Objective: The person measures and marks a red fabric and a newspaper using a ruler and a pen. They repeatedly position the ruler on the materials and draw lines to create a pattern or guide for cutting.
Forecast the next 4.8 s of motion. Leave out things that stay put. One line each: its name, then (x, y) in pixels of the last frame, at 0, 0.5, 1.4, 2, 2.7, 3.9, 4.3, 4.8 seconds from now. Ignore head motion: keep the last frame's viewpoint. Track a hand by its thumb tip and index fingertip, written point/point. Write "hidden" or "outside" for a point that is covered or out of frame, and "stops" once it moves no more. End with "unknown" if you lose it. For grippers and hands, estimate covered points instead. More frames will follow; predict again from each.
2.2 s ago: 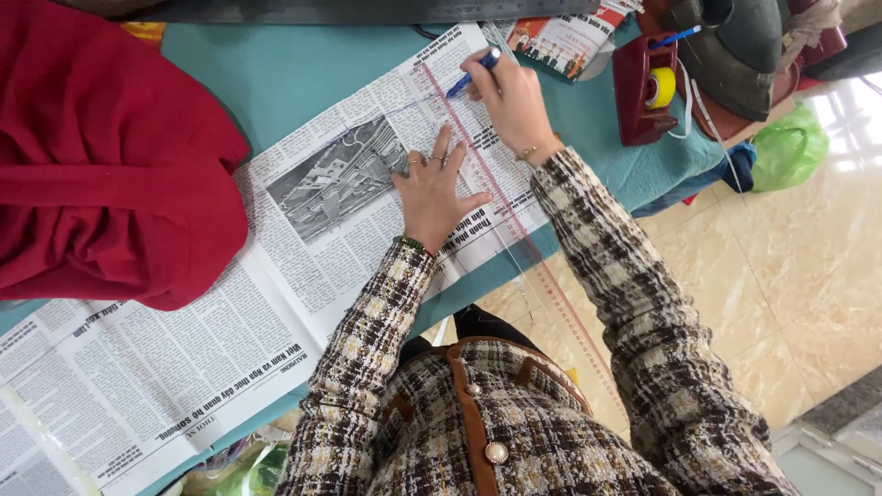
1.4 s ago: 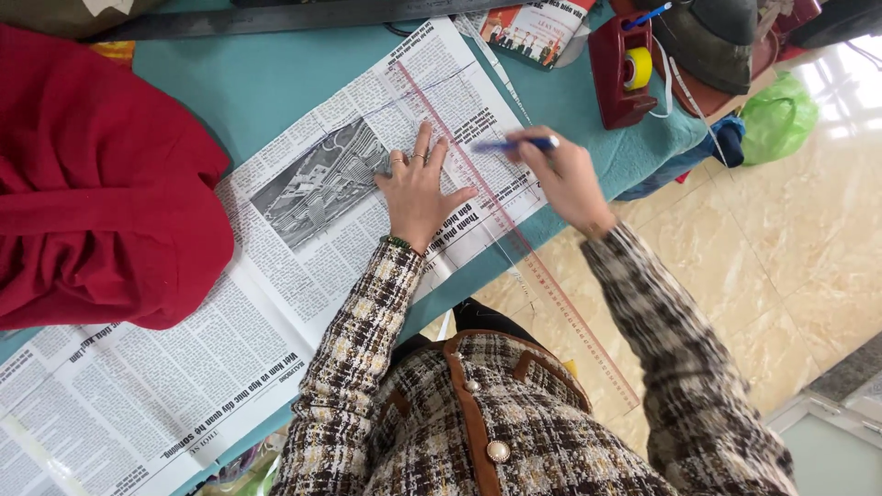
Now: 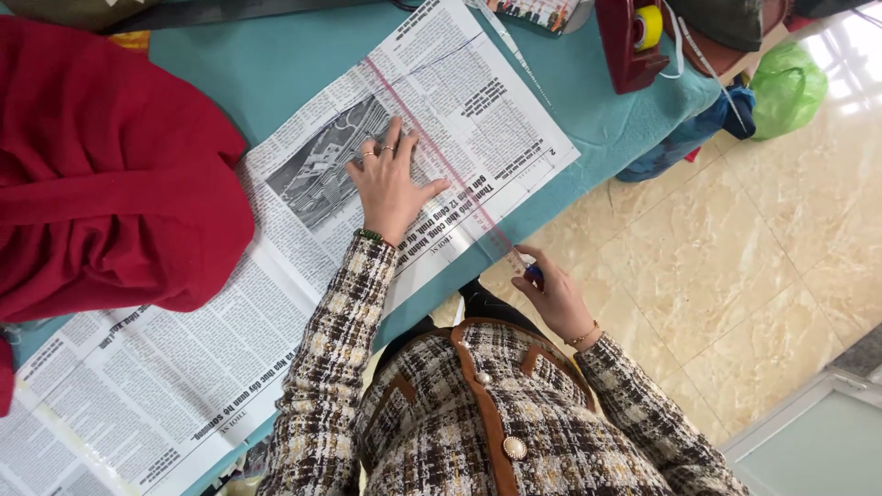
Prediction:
clear ruler with red markings: (484, 225) (482, 218) (482, 214) (487, 218) (487, 219) (489, 222) (468, 235) (459, 237)
blue ballpoint pen: (532, 273) (538, 263) (538, 257) (527, 143) (448, 109) (478, 141) (534, 270) (519, 288)
left hand: (449, 180)/(416, 135) (451, 169)/(416, 127) (451, 167)/(418, 125) (452, 169)/(416, 126) (450, 169)/(415, 122) (452, 169)/(416, 127) (432, 192)/(396, 147) (425, 195)/(390, 151)
right hand: (513, 282)/(518, 252) (518, 273)/(524, 247) (519, 272)/(525, 247) (513, 137)/(504, 135) (444, 114)/(439, 108) (474, 145)/(474, 145) (517, 280)/(524, 270) (503, 296)/(512, 285)

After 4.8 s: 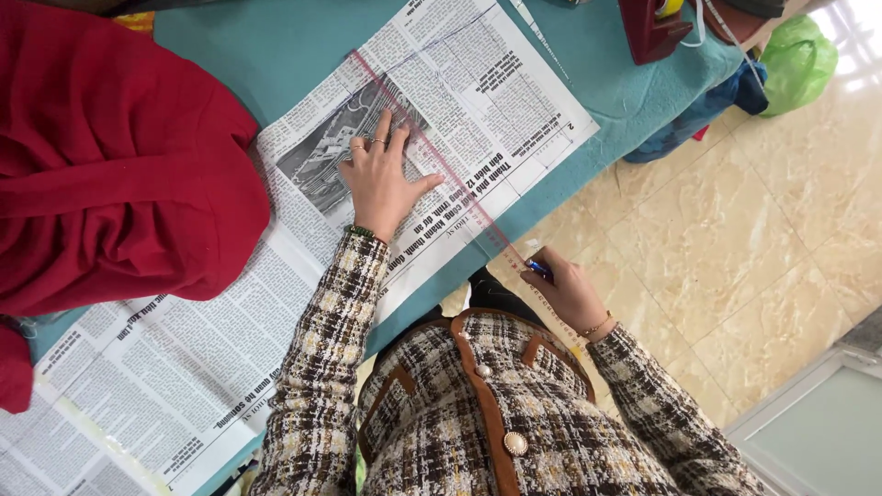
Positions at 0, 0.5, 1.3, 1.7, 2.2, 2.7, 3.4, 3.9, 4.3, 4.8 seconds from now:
blue ballpoint pen: (539, 269) (535, 269) (533, 267) (535, 266) (533, 266) (563, 215) (430, 86) (412, 78) (443, 129) (517, 222)
right hand: (522, 277)/(531, 266) (518, 278)/(528, 269) (516, 276)/(525, 266) (515, 275)/(525, 265) (515, 274)/(523, 261) (549, 204)/(541, 203) (436, 94)/(424, 78) (415, 85)/(405, 69) (444, 140)/(437, 132) (518, 233)/(512, 224)

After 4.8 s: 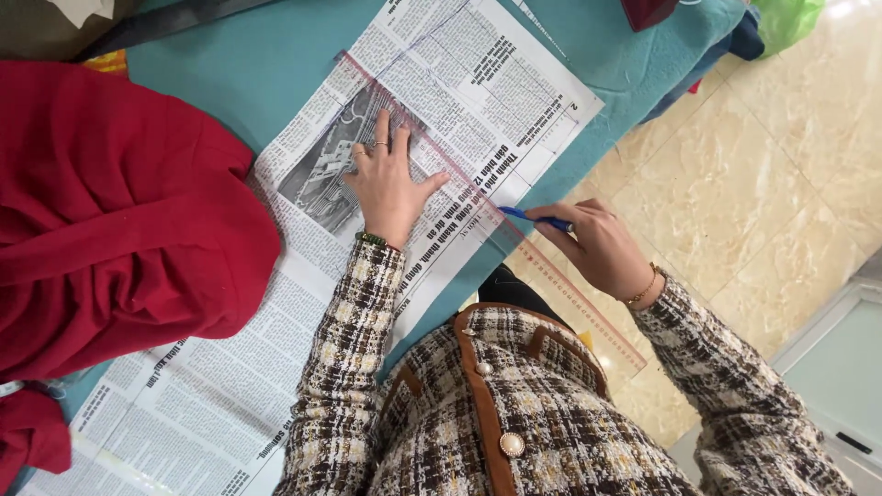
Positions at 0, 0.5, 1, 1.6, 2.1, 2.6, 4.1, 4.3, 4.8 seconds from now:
clear ruler with red markings: (489, 215) (490, 215) (483, 231) (475, 241) (470, 244) stops
blue ballpoint pen: (536, 218) (538, 219) (525, 195) (538, 236) (531, 243) (531, 241) (375, 111) (377, 114) (497, 247)
left hand: (449, 172)/(407, 133) (449, 172)/(405, 131) (436, 192)/(392, 148) (429, 203)/(386, 160) (426, 206)/(385, 161) (426, 205)/(385, 162) (430, 200)/(386, 149) (431, 203)/(385, 153) (426, 202)/(384, 157)
right hand: (539, 229)/(531, 220) (532, 226)/(528, 220) (521, 193)/(513, 190) (543, 231)/(529, 230) (536, 238)/(524, 238) (536, 235)/(524, 236) (378, 117)/(367, 104) (379, 121)/(372, 108) (493, 255)/(486, 241)

